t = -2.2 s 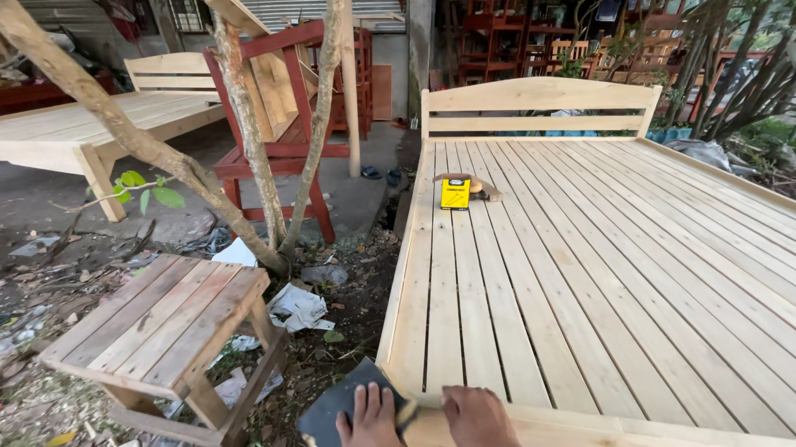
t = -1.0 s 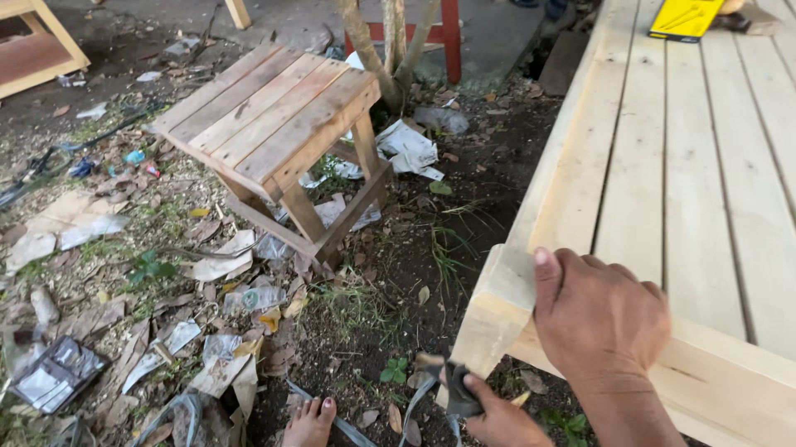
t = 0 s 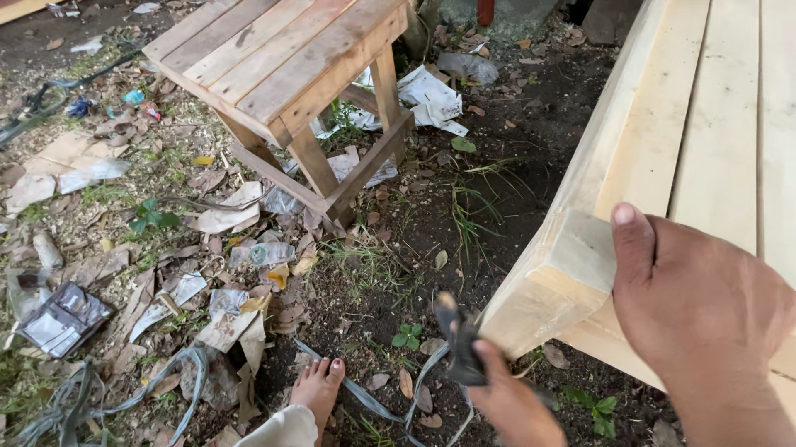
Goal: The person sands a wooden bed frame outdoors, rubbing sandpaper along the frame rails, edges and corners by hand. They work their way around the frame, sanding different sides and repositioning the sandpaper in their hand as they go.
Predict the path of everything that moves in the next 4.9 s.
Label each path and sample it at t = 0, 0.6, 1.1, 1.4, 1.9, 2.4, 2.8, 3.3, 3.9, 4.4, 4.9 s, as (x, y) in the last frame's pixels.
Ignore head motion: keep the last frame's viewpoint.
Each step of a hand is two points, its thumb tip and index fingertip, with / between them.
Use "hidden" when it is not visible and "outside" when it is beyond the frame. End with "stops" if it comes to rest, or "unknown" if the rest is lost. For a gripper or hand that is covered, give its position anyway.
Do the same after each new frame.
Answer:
dark gray sandpaper sheet: (463, 351) (495, 337) (449, 365) (458, 373) (458, 382) (448, 377) (448, 373) (454, 375) (468, 370) (481, 338) (526, 227)
left hand: (347, 362)/(347, 348) (347, 354)/(343, 347) (346, 348)/(335, 343) (346, 372)/(342, 348) (341, 363)/(336, 343) (342, 356)/(333, 343) (340, 362)/(336, 341) (349, 368)/(339, 341) (450, 349)/(470, 343) (460, 311)/(483, 310) (612, 221)/(573, 152)
right hand: (626, 215)/(639, 260) (546, 213)/(564, 198) (558, 213)/(579, 210) (557, 212)/(585, 206) (553, 213)/(580, 209) (556, 213)/(578, 212) (554, 219)/(571, 226) (551, 216)/(569, 219) (552, 210)/(569, 215) (557, 204)/(554, 201) (644, 273)/(661, 221)

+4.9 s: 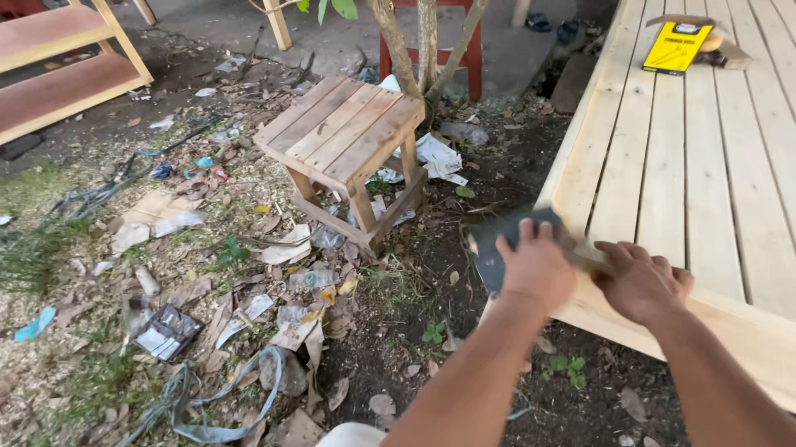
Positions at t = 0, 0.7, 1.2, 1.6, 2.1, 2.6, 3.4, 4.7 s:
dark gray sandpaper sheet: (510, 246) (518, 240) (511, 354) (542, 315) (549, 263) (475, 215) (472, 320) (490, 301)
left hand: (558, 240)/(533, 201) (553, 271)/(569, 243) (523, 360)/(518, 347) (530, 306)/(525, 310) (538, 271)/(539, 266) (512, 265)/(515, 224) (480, 318)/(489, 324) (495, 311)/(493, 325)
right hand: (593, 277)/(602, 244) (597, 279)/(600, 246) (592, 281)/(598, 247) (580, 286)/(595, 244) (583, 272)/(590, 243) (591, 275)/(596, 250) (592, 275)/(613, 263) (614, 287)/(624, 272)

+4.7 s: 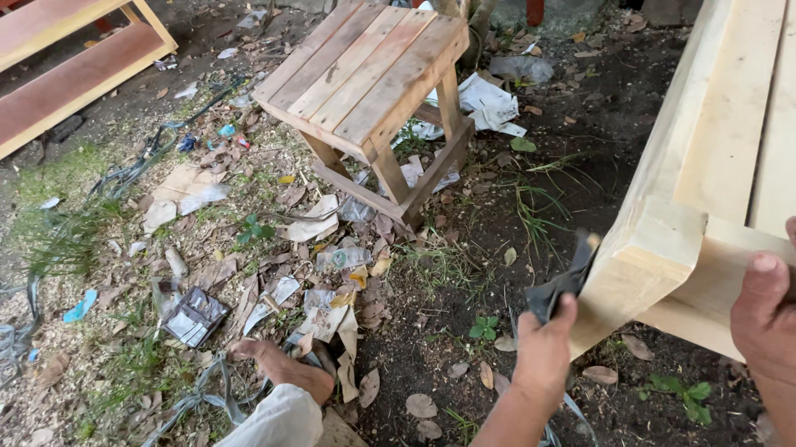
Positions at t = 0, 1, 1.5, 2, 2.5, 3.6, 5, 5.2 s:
dark gray sandpaper sheet: (562, 286) (551, 295) (548, 289) (549, 301) (537, 321) (541, 368) (589, 332) (619, 292)
left hand: (570, 300)/(567, 317) (563, 297)/(567, 304) (563, 287)/(564, 301) (565, 295)/(563, 320) (542, 318)/(544, 340) (524, 346)/(544, 348) (541, 294)/(565, 280) (546, 282)/(574, 265)
right hand: (770, 272)/(786, 248) (763, 269)/(758, 277) outside (749, 242)/(741, 233) (742, 262)/(731, 248) (747, 258)/(739, 244) outside outside

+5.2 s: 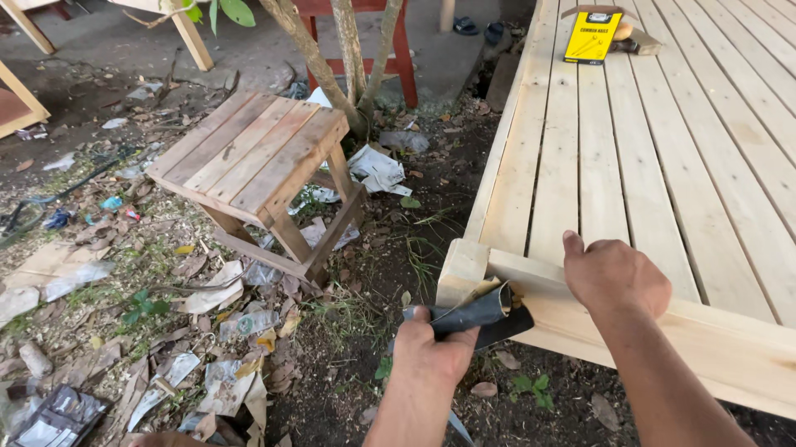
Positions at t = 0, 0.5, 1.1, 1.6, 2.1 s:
dark gray sandpaper sheet: (479, 318) (465, 333) (472, 306) (466, 333) (334, 239)
left hand: (426, 318)/(446, 301) (421, 319)/(442, 305) (419, 309)/(442, 296) (420, 326)/(439, 314) (368, 274)/(347, 237)

